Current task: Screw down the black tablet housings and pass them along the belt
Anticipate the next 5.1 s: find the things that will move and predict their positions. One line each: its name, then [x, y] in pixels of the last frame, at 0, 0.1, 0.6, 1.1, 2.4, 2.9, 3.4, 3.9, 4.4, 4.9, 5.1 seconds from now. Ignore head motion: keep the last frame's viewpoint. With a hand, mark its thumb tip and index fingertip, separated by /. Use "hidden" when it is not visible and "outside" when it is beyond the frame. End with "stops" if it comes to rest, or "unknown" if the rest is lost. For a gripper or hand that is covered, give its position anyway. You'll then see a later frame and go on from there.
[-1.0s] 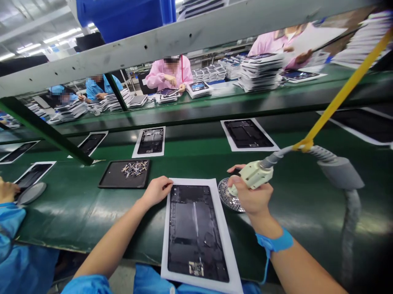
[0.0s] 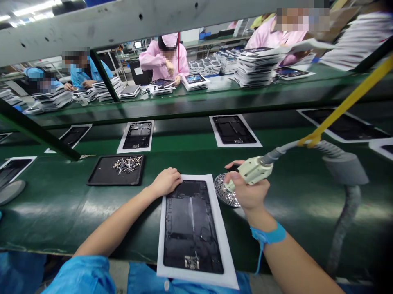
pale green electric screwdriver: [252, 171] [252, 171] [250, 170] [246, 167] [180, 164] [180, 164] [249, 164] [240, 166] [238, 166] [215, 199] [207, 206]
black tablet housing on white sheet: [191, 225] [191, 225] [193, 222] [192, 221] [185, 224] [184, 223] [192, 222] [189, 193] [189, 192] [183, 193] [181, 193]
left hand: [181, 180]/[179, 183] [184, 179]/[181, 183] [172, 179]/[171, 183] [172, 180]/[172, 183] [174, 181]/[176, 182] [173, 181]/[174, 183] [187, 181]/[186, 178] [185, 161]/[183, 164] stops
right hand: [228, 170]/[232, 167] [228, 169]/[232, 166] [227, 168]/[232, 163] [224, 165]/[230, 161] [164, 169]/[170, 161] [166, 168]/[171, 160] [226, 163]/[231, 158] [218, 167]/[224, 161] [218, 166]/[223, 160] [197, 207]/[195, 191] [190, 215]/[188, 198]

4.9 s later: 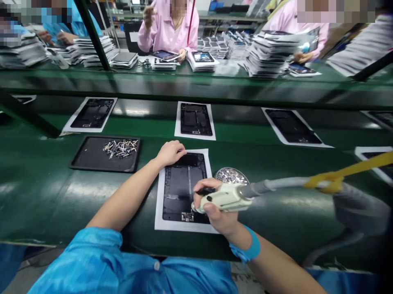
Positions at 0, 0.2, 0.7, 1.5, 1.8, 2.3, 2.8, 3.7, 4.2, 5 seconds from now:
pale green electric screwdriver: [226, 197] [217, 204] [213, 209] [259, 169] [257, 169] [256, 169] [250, 167] [258, 166] stops
black tablet housing on white sheet: [186, 187] [177, 187] [172, 190] [193, 179] [150, 118] [138, 110] [120, 108] stops
black tablet housing on white sheet: [195, 119] [195, 119] [195, 119] [195, 119] [195, 119] [195, 119] [184, 111] [201, 220] [198, 216] [198, 216]
left hand: [185, 152]/[183, 153] [186, 152]/[183, 154] [184, 150]/[184, 148] [149, 156]/[150, 159] [120, 116]/[122, 121] [128, 110]/[126, 109] [166, 131]/[168, 132] [180, 247]/[185, 245] [117, 156]/[118, 158] [111, 154]/[113, 154]
right hand: [204, 204]/[201, 186] [196, 213]/[194, 193] [191, 219]/[191, 197] [232, 166]/[233, 163] [232, 165]/[233, 161] [230, 166]/[233, 161] [226, 166]/[229, 159] [234, 163]/[235, 159] [237, 164]/[237, 159] [234, 164]/[234, 159]

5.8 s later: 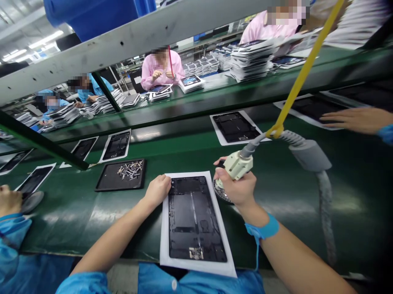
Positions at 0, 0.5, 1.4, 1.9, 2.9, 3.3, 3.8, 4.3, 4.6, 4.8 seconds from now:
pale green electric screwdriver: [236, 165] [240, 166] [237, 167] [235, 167] [237, 167] [190, 159] [175, 161] [175, 161] [228, 155] [242, 160]
left hand: [169, 181]/[168, 185] [178, 192]/[173, 183] [170, 178]/[173, 179] stops
right hand: [215, 168]/[217, 163] [216, 167]/[219, 162] [214, 170]/[218, 164] [212, 170]/[218, 163] [215, 168]/[221, 163] [175, 163]/[180, 157] [162, 166]/[166, 161] [164, 165]/[167, 158] [205, 158]/[209, 152] [219, 161]/[223, 156]

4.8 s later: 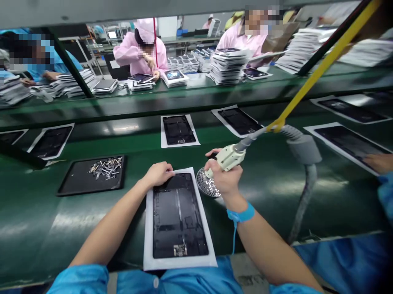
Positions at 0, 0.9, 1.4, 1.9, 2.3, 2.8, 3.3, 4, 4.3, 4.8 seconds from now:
pale green electric screwdriver: [228, 158] [223, 156] [217, 172] [190, 196] [205, 184] [225, 166] [222, 166] stops
black tablet housing on white sheet: [178, 213] [176, 178] [168, 181] [163, 181] [172, 183] [170, 180] [135, 163] [88, 141] stops
black tablet housing on white sheet: [179, 130] [179, 130] [179, 130] [179, 130] [179, 130] [179, 130] [179, 130] [152, 129] [150, 130] [150, 134]
left hand: [173, 173]/[172, 173] [169, 156]/[168, 158] [169, 156]/[169, 159] [170, 156]/[169, 158] [156, 176]/[146, 182] [139, 171]/[138, 177] unknown
right hand: [207, 159]/[211, 154] [203, 157]/[208, 152] [194, 175]/[195, 168] [171, 206]/[172, 190] [184, 192]/[185, 179] [204, 168]/[207, 161] [202, 167]/[206, 161] stops

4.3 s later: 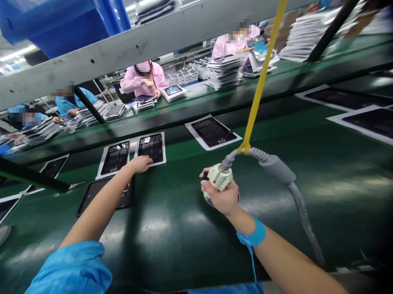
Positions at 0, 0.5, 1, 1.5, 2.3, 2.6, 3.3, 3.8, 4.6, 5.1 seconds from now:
black tablet housing on white sheet: [150, 149] [150, 153] [186, 233] [188, 239] stops
left hand: [147, 165]/[152, 164] [149, 169]/[152, 169] [200, 293]/[201, 291] [152, 226]/[154, 226] [124, 194]/[129, 194] [157, 201]/[160, 202] [167, 213]/[163, 201] [160, 196]/[160, 198] stops

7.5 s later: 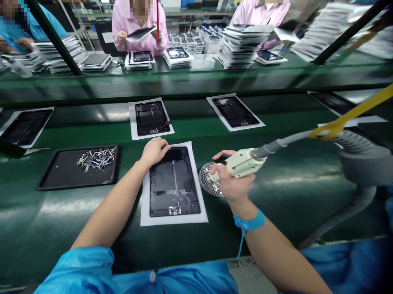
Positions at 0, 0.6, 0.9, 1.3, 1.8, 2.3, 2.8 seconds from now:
pale green electric screwdriver: [242, 163] [219, 189] [196, 196] [194, 197] [245, 172] [242, 165] [238, 165]
black tablet housing on white sheet: [173, 180] [174, 182] [173, 181] [173, 181] [172, 181] [165, 145] [123, 119]
left hand: [169, 146]/[167, 150] [170, 147]/[168, 150] [170, 147]/[169, 150] [170, 147]/[169, 148] [150, 182]/[142, 187] [146, 138]/[146, 139] [150, 117]/[149, 119]
right hand: [214, 163]/[221, 155] [194, 192]/[192, 178] [174, 204]/[174, 187] [170, 205]/[172, 190] [218, 171]/[221, 163] [217, 164]/[220, 157] [214, 165]/[216, 159]

